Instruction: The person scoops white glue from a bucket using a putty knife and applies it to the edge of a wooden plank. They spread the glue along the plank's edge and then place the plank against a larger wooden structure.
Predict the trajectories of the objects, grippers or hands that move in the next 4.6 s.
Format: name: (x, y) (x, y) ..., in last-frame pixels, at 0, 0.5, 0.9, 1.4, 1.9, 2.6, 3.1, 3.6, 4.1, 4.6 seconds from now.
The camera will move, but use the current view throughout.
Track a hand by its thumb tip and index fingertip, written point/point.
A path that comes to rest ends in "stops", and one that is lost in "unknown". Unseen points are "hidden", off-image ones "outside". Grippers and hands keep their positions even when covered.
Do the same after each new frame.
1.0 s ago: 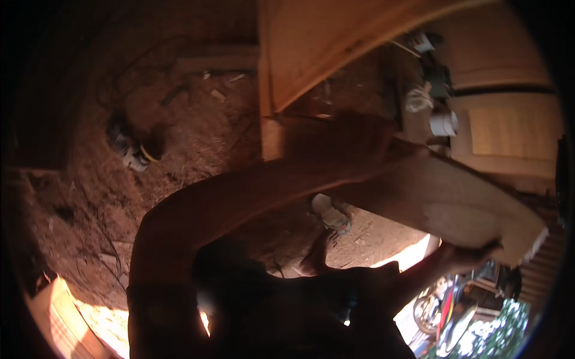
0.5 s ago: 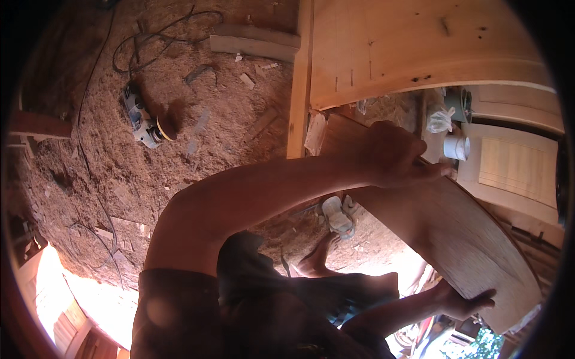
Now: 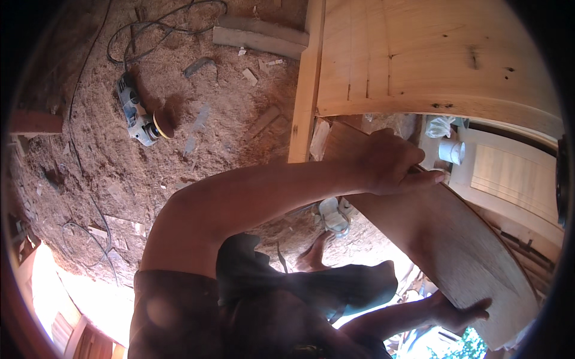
wide wooden plank: (431, 224) (442, 206) (440, 182) (441, 165) (427, 165) (358, 161) (475, 207) (518, 177) stops
left hand: (434, 181)/(402, 173) (494, 77)/(479, 62) (453, 50)/(448, 24) (415, 33)/(417, 17) (410, 25)/(407, 3) (125, 255)/(122, 250) (193, 239)/(190, 236) (177, 237)/(171, 236) (158, 282)/(148, 285) (188, 332)/(143, 318)
right hand: (476, 287)/(489, 298) (514, 285)/(518, 267) (537, 253)/(541, 238) (542, 241)/(543, 219) (514, 215)/(517, 194) (415, 149)/(415, 142) (415, 155)/(414, 146) (422, 138)/(417, 133) (413, 184)/(407, 180) (359, 281)/(351, 275)

